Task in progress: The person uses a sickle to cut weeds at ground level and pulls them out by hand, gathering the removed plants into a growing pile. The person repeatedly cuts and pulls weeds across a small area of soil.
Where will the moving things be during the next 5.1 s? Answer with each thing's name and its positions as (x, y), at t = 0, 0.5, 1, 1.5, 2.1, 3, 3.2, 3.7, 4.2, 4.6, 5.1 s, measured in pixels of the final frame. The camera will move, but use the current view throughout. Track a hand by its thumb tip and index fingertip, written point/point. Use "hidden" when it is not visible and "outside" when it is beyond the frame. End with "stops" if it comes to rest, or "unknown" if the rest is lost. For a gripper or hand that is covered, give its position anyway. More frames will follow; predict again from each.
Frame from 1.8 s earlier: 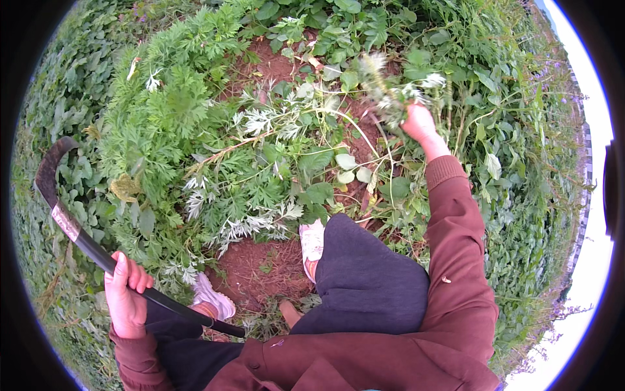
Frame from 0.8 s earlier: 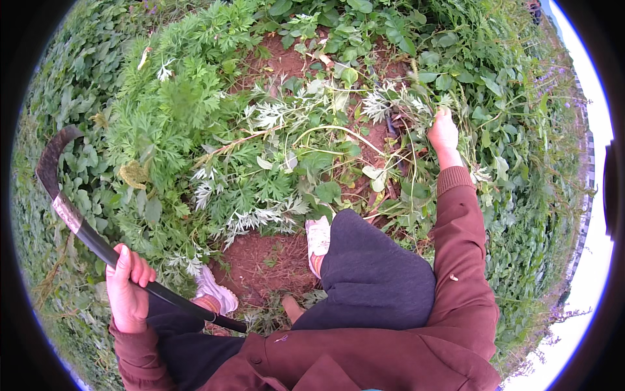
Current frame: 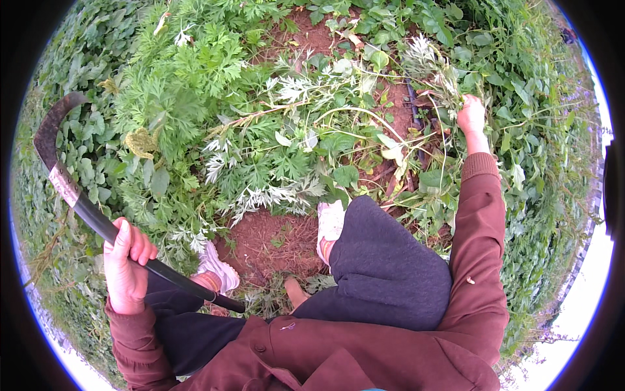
tangled bunch of weeds and vines: (447, 90) (430, 94) (431, 89) (424, 79) (327, 102) (335, 74) (336, 71) (334, 68) (359, 42) (386, 30) (340, 57)
left hand: (121, 222)/(127, 221) (121, 231)/(126, 229) (125, 226)/(129, 226) (127, 228)/(131, 232) (131, 233)/(134, 244) (137, 218)/(140, 225) (138, 219)/(141, 224) (135, 222)/(137, 230) (134, 228)/(136, 239) (134, 224)/(136, 233) (134, 222)/(136, 227)
right hand: (465, 110)/(462, 103) (445, 113)/(440, 106) (447, 115)/(443, 107) (443, 98)/(437, 86) (349, 108)/(340, 90) (357, 82)/(361, 84) (359, 79)/(362, 84) (360, 81)/(363, 83) (377, 63)/(376, 63) (388, 54)/(387, 51) (345, 78)/(347, 81)

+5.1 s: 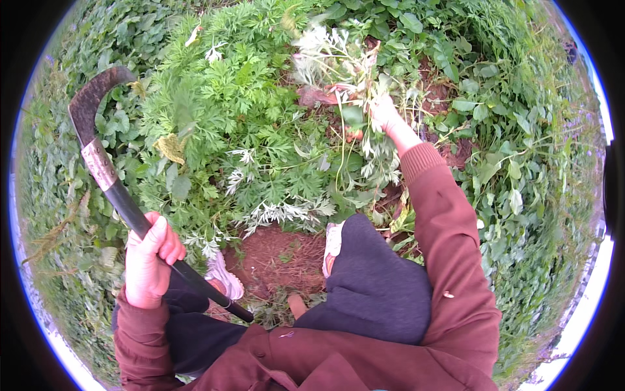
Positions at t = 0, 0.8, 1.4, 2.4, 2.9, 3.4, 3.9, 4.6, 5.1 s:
sickle with black handle: (125, 204) (86, 301) (49, 302) (94, 235) (116, 212) (119, 221) (115, 222) (111, 230) (108, 242)
tangled bunch of weeds and vines: (356, 86) (546, 159) (425, 301) (369, 356) hidden hidden hidden hidden hidden
left hand: (159, 218)/(160, 224) (109, 297)/(117, 297) (54, 288)/(71, 307) (110, 222)/(115, 243) (144, 216)/(145, 222) (148, 219)/(147, 233) (146, 224)/(147, 228) (147, 238)/(151, 239) (143, 246)/(145, 248)
right hand: (360, 107)/(362, 109) (557, 167)/(556, 173) (414, 307)/(422, 303) (380, 332)/(385, 330) (424, 255)/(426, 255) (426, 250)/(429, 253) (423, 251)/(425, 253) (425, 254)/(427, 259) (474, 199)/(469, 193)

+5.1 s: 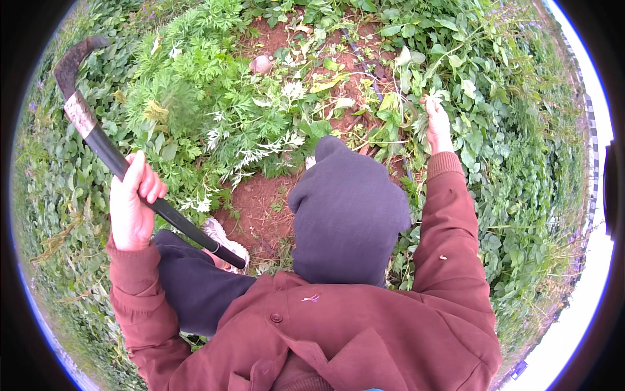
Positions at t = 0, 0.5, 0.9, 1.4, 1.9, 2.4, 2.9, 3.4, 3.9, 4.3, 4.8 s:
sickle with black handle: (111, 156) (91, 198) (80, 242) (123, 287) (65, 256) (88, 192) (92, 181) (93, 183) (92, 180) (93, 175) (96, 171)
silvery mugwort stalk bunch: (259, 127) (259, 127) (259, 127) (259, 127) (259, 127) (259, 127) (259, 127) (259, 127) (259, 127) (254, 129) (253, 100)
bunch of broad-leaved and feathery weeds: hidden hidden hidden hidden hidden (324, 138) (318, 118) (279, 139) (267, 139) stops
left hand: (139, 153)/(140, 162) (116, 187)/(119, 193) (82, 218)/(94, 235) (49, 275)/(67, 284) (64, 229)/(79, 249) (99, 181)/(106, 203) (108, 175)/(114, 193) (108, 178)/(115, 197) (112, 177)/(119, 184) (112, 175)/(118, 181) (116, 171)/(122, 178)
right hand: (429, 98)/(424, 97) (412, 124)/(409, 136) (412, 160)/(416, 169) (373, 78)/(386, 68) (307, 64)/(313, 54) (337, 113)/(316, 83) (331, 111)/(338, 109) (293, 128)/(297, 125) (314, 89)/(304, 82) (308, 89)/(302, 90) (311, 84)/(312, 82)

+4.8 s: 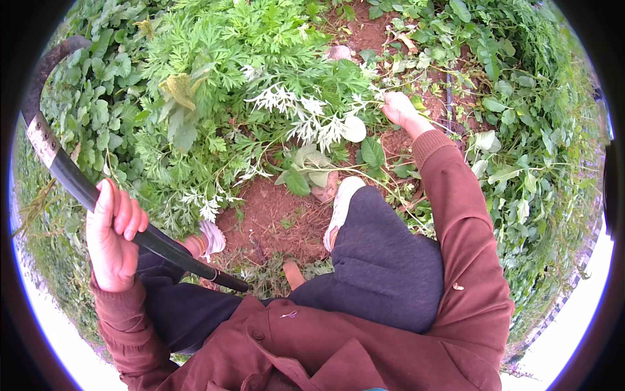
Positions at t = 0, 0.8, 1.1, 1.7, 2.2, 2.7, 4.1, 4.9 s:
sickle with black handle: (74, 181) (76, 182) (76, 183) (75, 190) (74, 197) (69, 233) (67, 302) (47, 300)
silvery mugwort stalk bunch: (312, 98) (345, 64) (370, 52) (403, 44) (418, 41) (490, 66) (403, 264) hidden
left hand: (103, 183)/(111, 194) (105, 185)/(115, 197) (106, 187)/(114, 203) (106, 191)/(115, 212) (105, 199)/(114, 219) (97, 230)/(109, 250) (89, 295)/(104, 303) (63, 292)/(77, 303)
right hand: (383, 106)/(384, 103) (391, 92)/(386, 92) (394, 90)/(395, 92) (403, 87)/(402, 93) (409, 89)/(406, 93) (499, 91)/(491, 90) (364, 299)/(357, 303) (462, 189)/(472, 189)

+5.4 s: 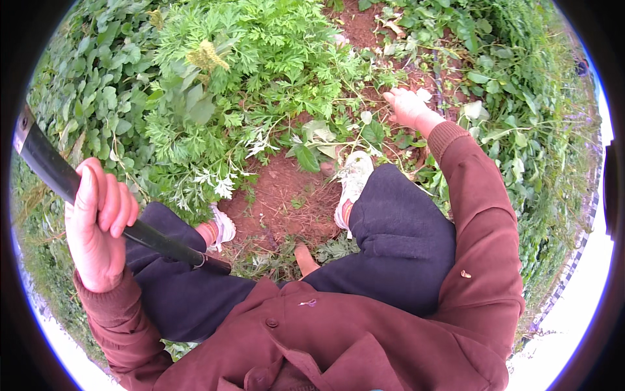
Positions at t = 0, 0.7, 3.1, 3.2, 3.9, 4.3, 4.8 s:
sickle with black handle: (59, 174) (82, 132) (111, 129) (110, 129) (90, 150) (94, 140) (115, 112)
bunch of broad-leaved and feathery weeds: (320, 135) (316, 114) (331, 123) (330, 122) (405, 58) (454, 23) (330, 56)
left hand: (85, 166)/(95, 194) (107, 129)/(116, 155) (145, 129)/(151, 165) (146, 129)/(151, 165) (130, 150)/(137, 182) (133, 140)/(139, 177) (156, 115)/(155, 153)
right hand: (394, 118)/(388, 96) (358, 108)/(353, 102) (353, 146)/(357, 136) (353, 145)/(357, 139) (424, 82)/(418, 88) (423, 31)/(430, 43) (325, 109)/(336, 88)

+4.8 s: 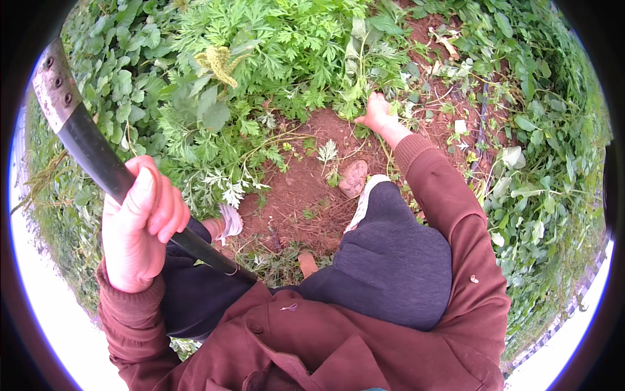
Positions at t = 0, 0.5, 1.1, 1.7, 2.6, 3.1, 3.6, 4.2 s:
sickle with black handle: (98, 159) (100, 165) (102, 180) (108, 152) (124, 154) (121, 128) (133, 103) (129, 120)
bunch of broad-leaved and feathery weeds: (371, 66) (392, 72) (448, 54) (347, 56) (297, 126) (325, 95) (325, 109) (353, 55)
left hand: (141, 165)/(146, 199) (141, 167)/(148, 198) (149, 182)/(156, 210) (156, 161)/(159, 184) (182, 165)/(180, 202) (176, 145)/(178, 168) (184, 125)/(186, 148) (179, 142)/(186, 147)
right hand: (357, 119)/(373, 98) (373, 103)/(373, 103) (399, 74)/(406, 72) (344, 104)/(345, 100) (310, 182)/(321, 175) (374, 83)/(367, 63) (368, 92)/(358, 85) (380, 95)/(381, 96)

